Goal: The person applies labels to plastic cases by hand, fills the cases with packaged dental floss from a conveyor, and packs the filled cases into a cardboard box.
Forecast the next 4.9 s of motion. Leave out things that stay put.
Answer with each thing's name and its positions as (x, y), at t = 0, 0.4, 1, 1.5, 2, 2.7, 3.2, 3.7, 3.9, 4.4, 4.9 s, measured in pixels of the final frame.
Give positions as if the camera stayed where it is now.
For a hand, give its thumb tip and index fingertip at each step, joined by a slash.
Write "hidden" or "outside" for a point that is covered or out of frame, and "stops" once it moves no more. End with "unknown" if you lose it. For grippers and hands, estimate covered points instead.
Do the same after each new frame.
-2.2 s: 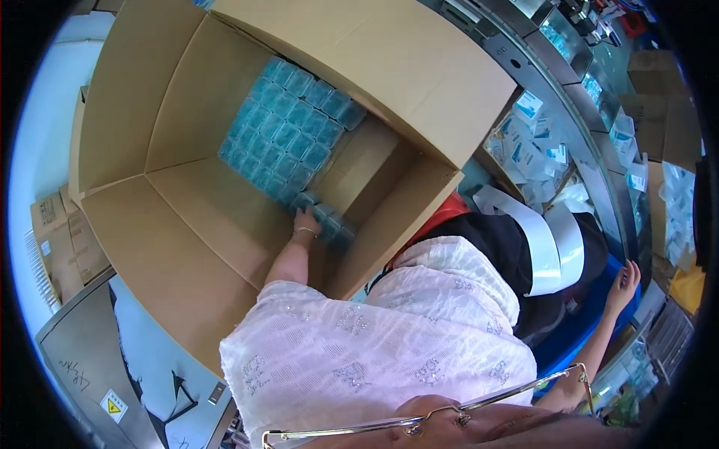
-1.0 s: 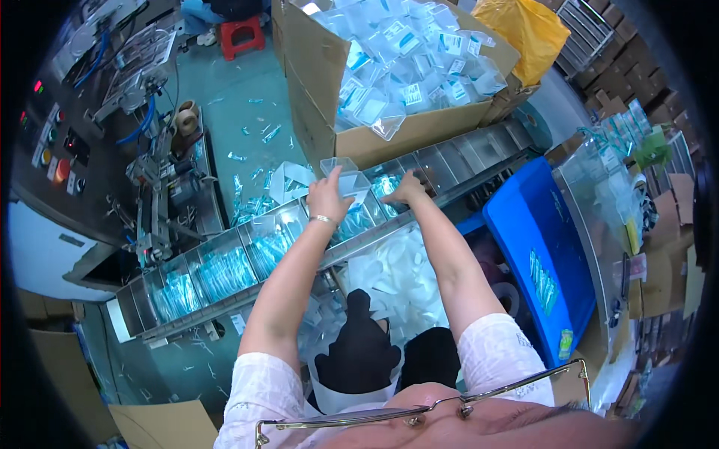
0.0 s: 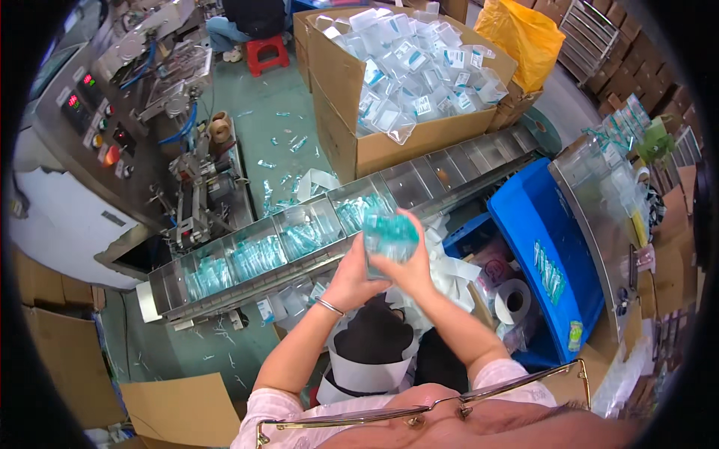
clear labeled plastic case: (388, 247) (379, 334) (377, 351) (359, 357) (353, 374) (322, 386) (283, 446) hidden hidden hidden hidden
clear labeled plastic case: (313, 221) (313, 221) (313, 221) (313, 221) (313, 221) (313, 221) (313, 221) (313, 221) (313, 221) (314, 209) (282, 301)
bunch of teal floss packets: (391, 231) (379, 336) (368, 365) (354, 368) (346, 373) (318, 387) (283, 446) hidden hidden hidden hidden
bunch of teal floss packets: (361, 211) (361, 211) (361, 211) (361, 211) (361, 211) (361, 211) (361, 211) (361, 211) (361, 211) (350, 213) (347, 204)
left hand: (388, 282)/(373, 231) (389, 366)/(369, 310) (390, 371)/(375, 342) (360, 382)/(330, 323) (364, 389)/(334, 379) (326, 386)/(318, 362) (288, 448)/outside outside (191, 388)/(177, 375) (330, 214)/(305, 199) (276, 318)/(255, 285)
right hand: (376, 257)/(400, 213) (379, 356)/(387, 314) (372, 394)/(359, 368) (371, 378)/(360, 355) (376, 394)/(379, 345) (342, 397)/(326, 370) (393, 302)/(383, 288) (460, 270)/(458, 257) (411, 237)/(410, 224) (349, 222)/(368, 207) (337, 214)/(357, 204)

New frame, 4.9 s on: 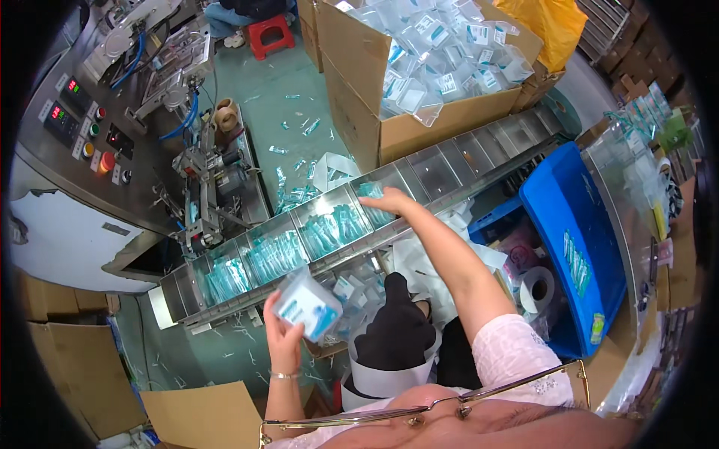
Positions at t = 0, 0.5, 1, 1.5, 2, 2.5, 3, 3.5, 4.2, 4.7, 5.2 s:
clear labeled plastic case: (307, 305) (324, 333) (332, 336) (338, 334) (338, 338) (340, 295) (365, 295) (345, 306) (355, 339) (367, 349) (399, 349)
bunch of teal floss packets: (372, 194) (374, 200) (371, 199) (375, 198) (360, 198) (375, 202) (365, 310) (345, 314) (354, 356) (369, 366) (400, 378)
few teal floss packets: hidden hidden hidden hidden (390, 205) (390, 205) (390, 205) (380, 216) hidden hidden (430, 336)
left hand: (302, 325)/(277, 290) (322, 353)/(294, 318) (330, 355)/(303, 321) (338, 353)/(311, 320) (336, 360)/(308, 321) (348, 317)/(319, 278) (375, 319)/(359, 282) (360, 331)/(317, 285) (374, 364)/(334, 321) (386, 372)/(348, 331) (408, 370)/(404, 356)
right hand: (361, 204)/(381, 192) (366, 206)/(384, 177) (370, 214)/(381, 197) (362, 200)/(384, 188) (342, 209)/(364, 194) (367, 217)/(366, 198) (372, 321)/(380, 275) (388, 216)/(382, 209) (393, 236)/(388, 216) (427, 218)/(424, 207) (443, 343)/(446, 338)

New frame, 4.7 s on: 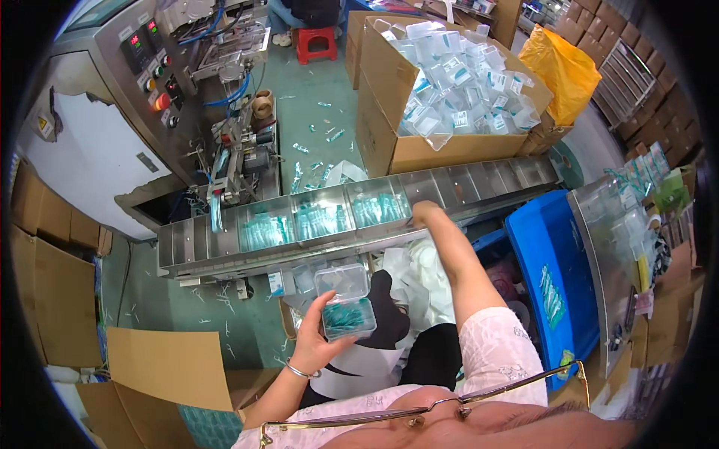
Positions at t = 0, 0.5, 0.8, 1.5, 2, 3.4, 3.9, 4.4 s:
clear labeled plastic case: (346, 311) (375, 314) (379, 331) (366, 350) (347, 332) hidden hidden hidden
clear labeled plastic case: hidden hidden hidden hidden hidden (297, 282) (308, 273) (309, 323)
bunch of teal floss packets: (346, 318) (373, 328) (377, 338) (361, 350) (345, 332) hidden hidden hidden
bunch of teal floss packets: (380, 209) (380, 209) (380, 209) (380, 209) (380, 209) (380, 209) (381, 204) (363, 201)
left hand: (357, 340)/(333, 293) (378, 342)/(378, 323) (384, 352)/(368, 320) (363, 373)/(368, 338) (348, 329)/(341, 299) (258, 302)/(253, 283) (323, 280)/(294, 261) (296, 310)/(305, 306)
right hand: (422, 231)/(421, 221) (415, 310)/(419, 305) (389, 356)/(391, 325) (374, 358)/(390, 310) (346, 355)/(361, 316) (410, 229)/(411, 217) (370, 207)/(390, 195) (352, 206)/(373, 182)

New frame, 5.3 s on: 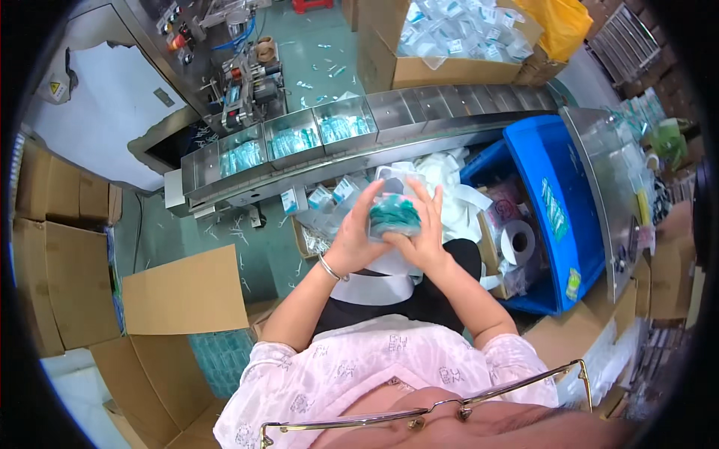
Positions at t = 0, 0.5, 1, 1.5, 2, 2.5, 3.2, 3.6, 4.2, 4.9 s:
clear labeled plastic case: (393, 213) (378, 227) (372, 238) (367, 237) (181, 330) (308, 376) hidden hidden hidden hidden
clear labeled plastic case: (320, 199) (320, 199) (320, 199) (320, 199) (320, 199) (320, 199) (320, 199) (307, 207) (313, 184) (371, 157)
bunch of teal floss packets: (393, 214) (372, 241) (369, 241) (364, 239) (188, 321) hidden hidden hidden hidden hidden
bunch of teal floss packets: (343, 128) (343, 128) (343, 128) (343, 128) (343, 128) (343, 128) (346, 137) (328, 134) (330, 124) (372, 156)
left hand: (397, 241)/(385, 187) (375, 253)/(351, 191) (371, 267)/(356, 249) (370, 236)/(362, 203) (188, 344)/(184, 332) (295, 362)/(293, 358) (297, 211)/(288, 212) (310, 213)/(295, 213) (320, 201)/(300, 176) (369, 196)/(365, 143)
right hand: (383, 237)/(399, 195) (383, 254)/(375, 223) (376, 252)/(398, 194) (364, 261)/(374, 212) (384, 236)/(377, 202) (403, 164)/(391, 150) (340, 141)/(368, 128) (313, 136)/(343, 135) (321, 136)/(337, 122) (367, 185)/(389, 145)

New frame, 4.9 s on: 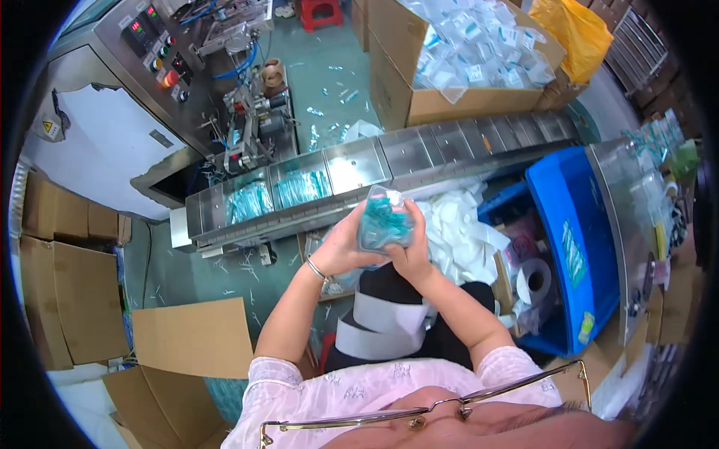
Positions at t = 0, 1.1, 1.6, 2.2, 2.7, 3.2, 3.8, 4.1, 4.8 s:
clear labeled plastic case: (384, 224) (380, 301) (383, 306) (174, 406) (277, 403) hidden hidden hidden hidden
bunch of teal floss packets: (385, 218) (371, 288) (375, 291) (180, 391) (283, 401) hidden hidden hidden hidden
white label backing strip: (382, 327) (382, 327) (382, 327) (382, 327) (382, 327) (382, 327) (414, 309) (465, 298) (491, 132)
left hand: (381, 257)/(378, 198) (377, 306)/(359, 285) (380, 300)/(375, 263) (200, 399)/(184, 400) (292, 399)/(279, 394) (185, 376)/(177, 373) (404, 304)/(396, 266) (485, 280)/(495, 227) (526, 234)/(517, 215)
right hand: (379, 250)/(405, 202) (399, 290)/(421, 242) (375, 314)/(395, 270) (433, 260)/(436, 234) (461, 214)/(453, 200) (432, 329)/(441, 293) (425, 359)/(433, 319) (448, 358)/(460, 332) (588, 268)/(611, 227)

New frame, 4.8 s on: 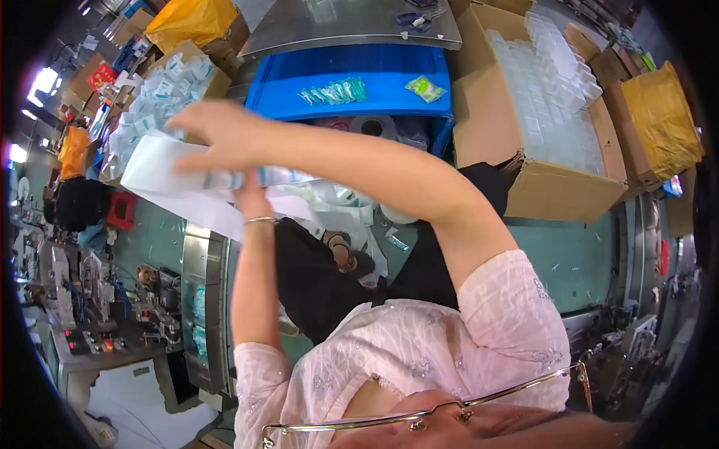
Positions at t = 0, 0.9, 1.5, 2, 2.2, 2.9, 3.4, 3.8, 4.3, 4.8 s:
white label backing strip: (169, 180) (273, 185) (273, 185) hidden hidden hidden hidden hidden hidden hidden
roll of teal and white labels: (398, 212) (398, 212) (398, 194) (397, 200) (410, 213) (390, 185) (349, 197) (358, 207) (377, 188) (394, 187)
strip of teal and white labels: hidden (376, 219) (388, 187) (306, 191) (341, 209) (382, 181) (290, 148) (259, 145) (275, 240) (329, 161)
left hand: (253, 164)/(247, 162) (327, 227)/(326, 223) (386, 214)/(387, 187) (241, 175)/(224, 160) (309, 193)/(304, 171) (366, 218)/(382, 206) (267, 158)/(303, 105) (99, 186)/(116, 133) (154, 242)/(152, 211) (323, 235)/(325, 211)
right hand: (192, 168)/(186, 129) (392, 243)/(392, 238) (428, 216)/(422, 214) (377, 224)/(378, 207) (389, 246)/(387, 233) (437, 175)/(435, 176) (354, 157)/(340, 143) (511, 134)/(507, 129) (447, 207)/(441, 205) (402, 160)/(397, 157)

